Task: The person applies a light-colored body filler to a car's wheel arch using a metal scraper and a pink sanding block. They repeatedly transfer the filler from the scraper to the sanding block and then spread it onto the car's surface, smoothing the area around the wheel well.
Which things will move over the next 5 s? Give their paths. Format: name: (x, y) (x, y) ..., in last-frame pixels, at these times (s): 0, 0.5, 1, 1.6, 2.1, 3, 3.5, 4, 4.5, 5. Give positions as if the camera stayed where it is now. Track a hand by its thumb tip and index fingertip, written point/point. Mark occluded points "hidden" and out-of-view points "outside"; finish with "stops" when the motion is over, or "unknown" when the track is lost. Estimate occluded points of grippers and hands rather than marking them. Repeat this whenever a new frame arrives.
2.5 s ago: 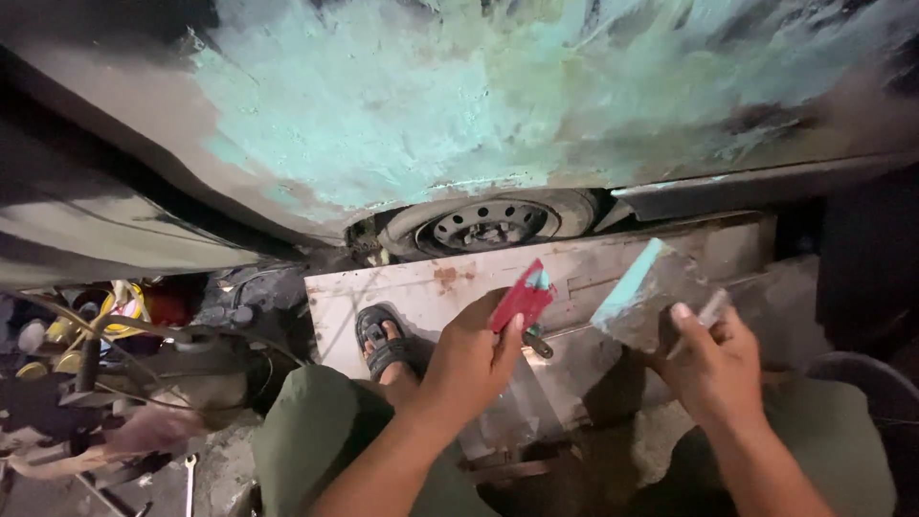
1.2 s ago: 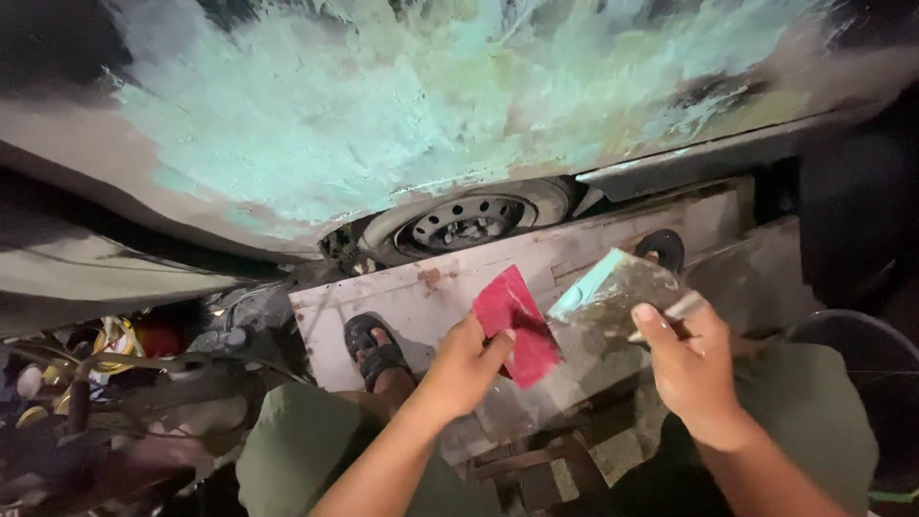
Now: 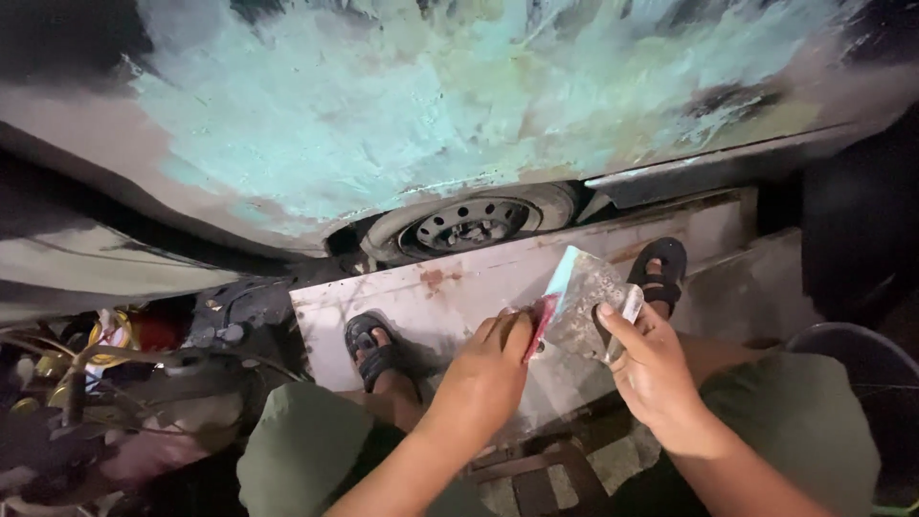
pink plastic spreader: (541, 326) (512, 336) (535, 355) (537, 354) (520, 321) (542, 313) (529, 333) (507, 309) (543, 309) (537, 307)
metal scraper: (590, 304) (603, 305) (581, 351) (586, 343) (597, 280) (596, 310) (610, 309) (601, 293) (590, 299) (592, 304)
left hand: (509, 353)/(531, 317) (501, 354)/(509, 315) (525, 346)/(542, 326) (523, 350)/(537, 313) (499, 328)/(509, 337) (505, 362)/(531, 321) (503, 344)/(509, 322) (501, 317)/(506, 294) (529, 346)/(529, 335) (501, 335)/(518, 302)
right hand: (605, 308)/(618, 323) (624, 313)/(632, 317) (615, 382)/(593, 356) (608, 382)/(597, 350) (628, 311)/(613, 292) (608, 312)/(606, 314) (634, 319)/(636, 309) (636, 315)/(630, 298) (602, 299)/(604, 307) (604, 296)/(608, 301)

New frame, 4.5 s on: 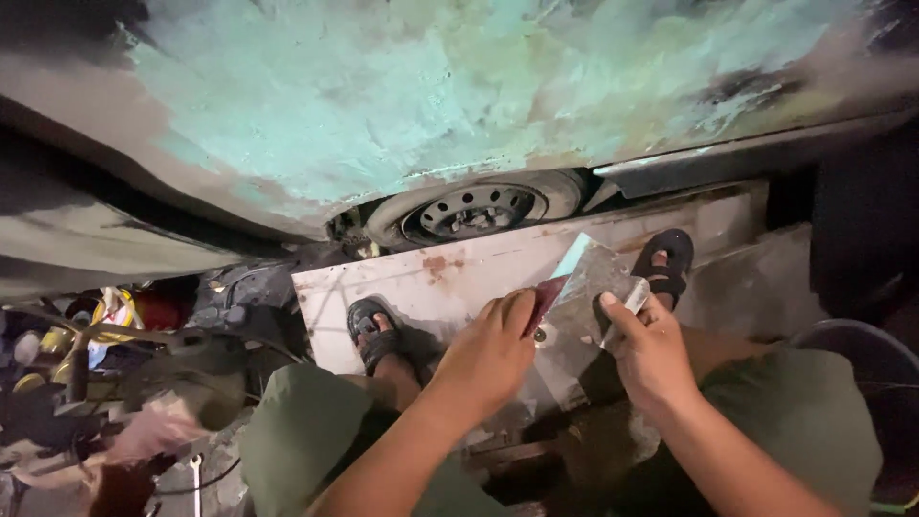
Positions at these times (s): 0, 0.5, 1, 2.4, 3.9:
pink plastic spreader: (544, 300) (538, 298) (535, 330) (545, 311) (516, 298)
metal scraper: (592, 292) (594, 297) (587, 329) (603, 303) (615, 295)
left hand: (529, 337)/(528, 326) (500, 325)/(519, 293) (518, 320)/(539, 307) (548, 345)/(532, 322) (513, 318)/(509, 308)
right hand: (604, 291)/(606, 300) (606, 289)/(610, 293) (627, 366)/(600, 333) (618, 307)/(638, 331) (637, 310)/(629, 294)

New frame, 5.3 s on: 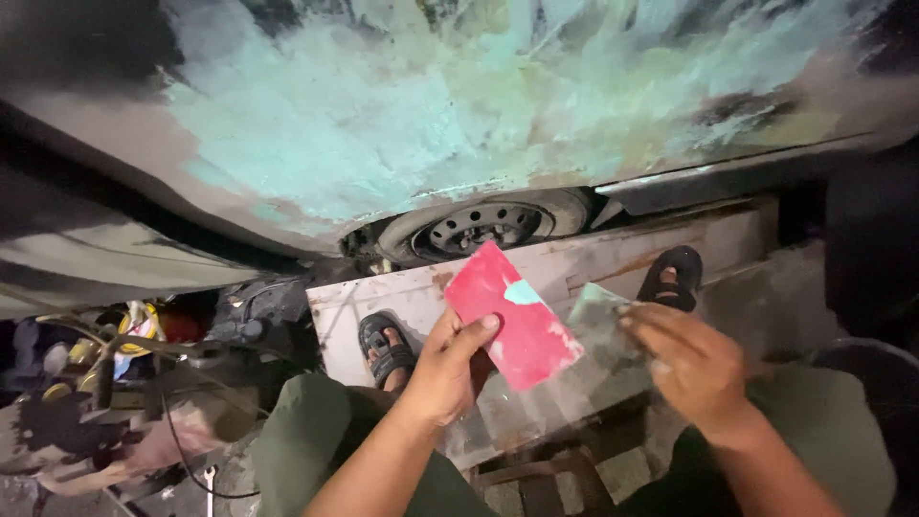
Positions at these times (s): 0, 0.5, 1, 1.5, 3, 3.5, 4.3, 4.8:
pink plastic spreader: (511, 316) (555, 324) (538, 323) (539, 313) (509, 279) (529, 289) (527, 282) (541, 292)
metal scraper: (606, 322) (600, 306) (601, 309) (688, 308) outside outside (748, 179) (580, 233)
left hand: (492, 318)/(494, 300) (538, 343)/(548, 312) (503, 350)/(513, 331) (534, 315)/(534, 299) (495, 283)/(495, 267) (517, 293)/(523, 287) (510, 291)/(503, 293) (524, 303)/(532, 291)
right hand: (654, 340)/(630, 326) (615, 313)/(629, 332) (624, 319)/(632, 329) (708, 335)/(698, 334) outside outside (769, 195)/(785, 180) (600, 268)/(632, 267)

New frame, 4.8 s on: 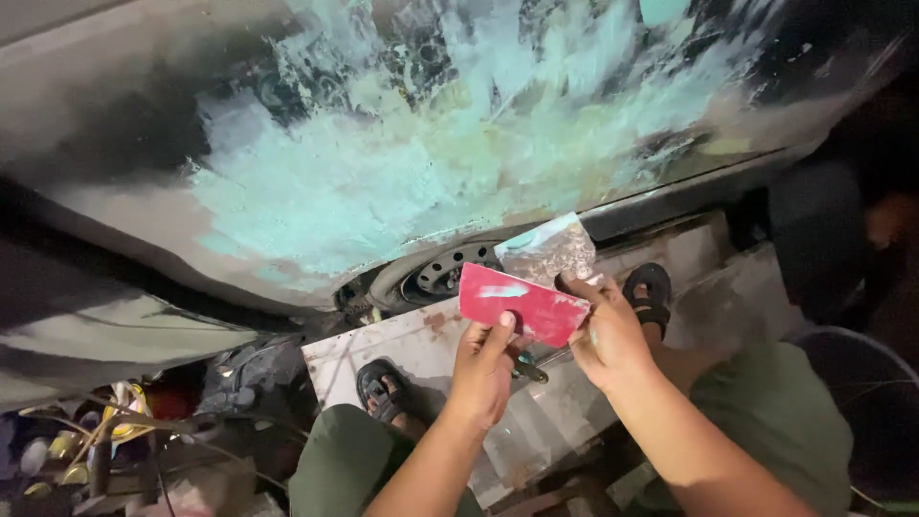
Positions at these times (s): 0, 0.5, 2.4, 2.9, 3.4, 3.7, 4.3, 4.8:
pink plastic spreader: (521, 304) (487, 290) (693, 14) outside (677, 24) (640, 180) (699, 71) outside
metal scraper: (549, 254) (499, 246) (450, 272) (449, 279) (447, 271) (456, 272) (459, 271) (474, 282)
left hand: (509, 315)/(514, 305) (484, 308)/(489, 302) (455, 301)/(407, 299) (445, 309)/(405, 302) (443, 299)/(407, 300) (453, 295)/(410, 300) (458, 297)/(425, 294) (472, 301)/(461, 288)
right hand: (569, 280)/(597, 278) (530, 308)/(531, 309) (696, 32)/(680, 31) outside (676, 30)/(656, 29) (659, 184)/(644, 171) (695, 63)/(709, 60) outside

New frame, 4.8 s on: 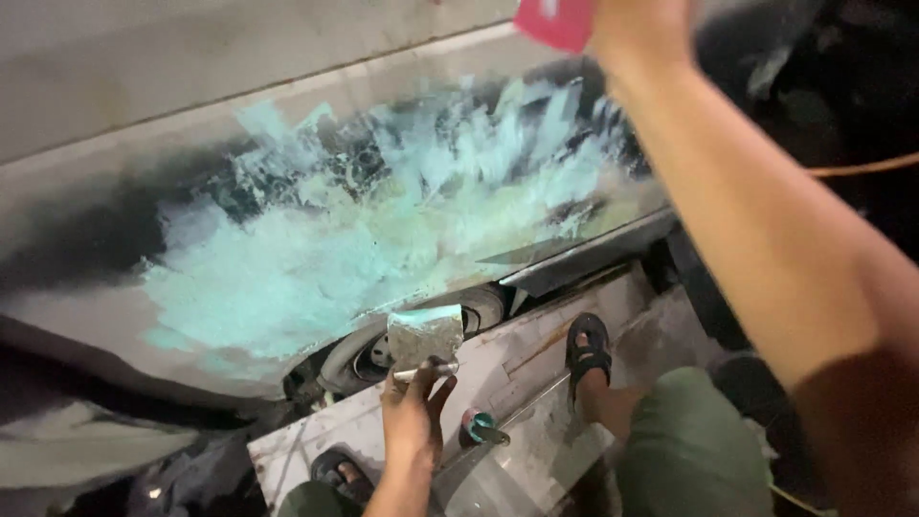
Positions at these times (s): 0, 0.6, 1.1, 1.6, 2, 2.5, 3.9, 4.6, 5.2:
pink plastic spreader: (557, 17) (548, 86) (605, 218) (587, 138) (608, 42) (573, 68) (611, 91) (593, 106) (594, 216)
metal scraper: (425, 340) (416, 336) (418, 332) (433, 331) (459, 340) (433, 340) (458, 336) (439, 339) (441, 336)
left hand: (425, 357)/(414, 348) (413, 359)/(374, 372) (416, 353)/(379, 367) (432, 357)/(402, 366) (456, 361)/(450, 350) (431, 361)/(400, 356) (452, 356)/(442, 348) (430, 356)/(393, 365) (436, 354)/(419, 360)
right hand: outside (556, 102)/(538, 92) (605, 217)/(603, 217) (589, 139)/(588, 140) (608, 40)/(616, 34) (598, 78)/(574, 58) (611, 76)/(610, 78) (591, 121)/(586, 100) (599, 228)/(591, 215)

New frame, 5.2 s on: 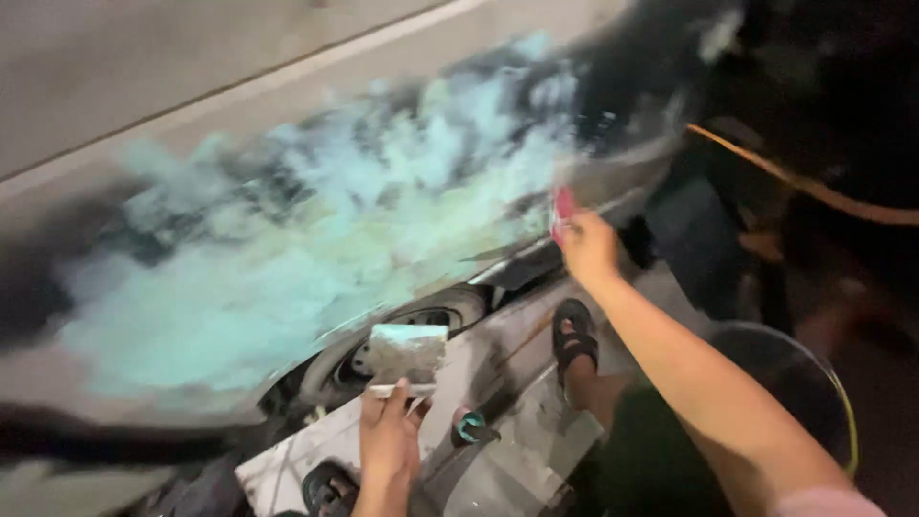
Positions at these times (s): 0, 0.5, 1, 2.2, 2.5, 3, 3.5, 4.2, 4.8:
pink plastic spreader: (561, 215) (536, 148) hidden (485, 349) (484, 352) (489, 358) (491, 362) (528, 349) (486, 399)
metal scraper: (406, 359) (413, 358) (409, 364) (416, 370) (431, 382) (449, 404) (450, 398) (443, 410) (440, 421)
left hand: (401, 380)/(386, 386) (406, 382)/(397, 369) (404, 387)/(398, 372) (411, 405)/(387, 389) (428, 419)/(415, 405) (452, 434)/(442, 410) (439, 451)/(449, 405) (433, 438)/(429, 426) (421, 436)/(418, 409)
right hand: (568, 228)/(558, 215) (530, 141)/(526, 145) unknown

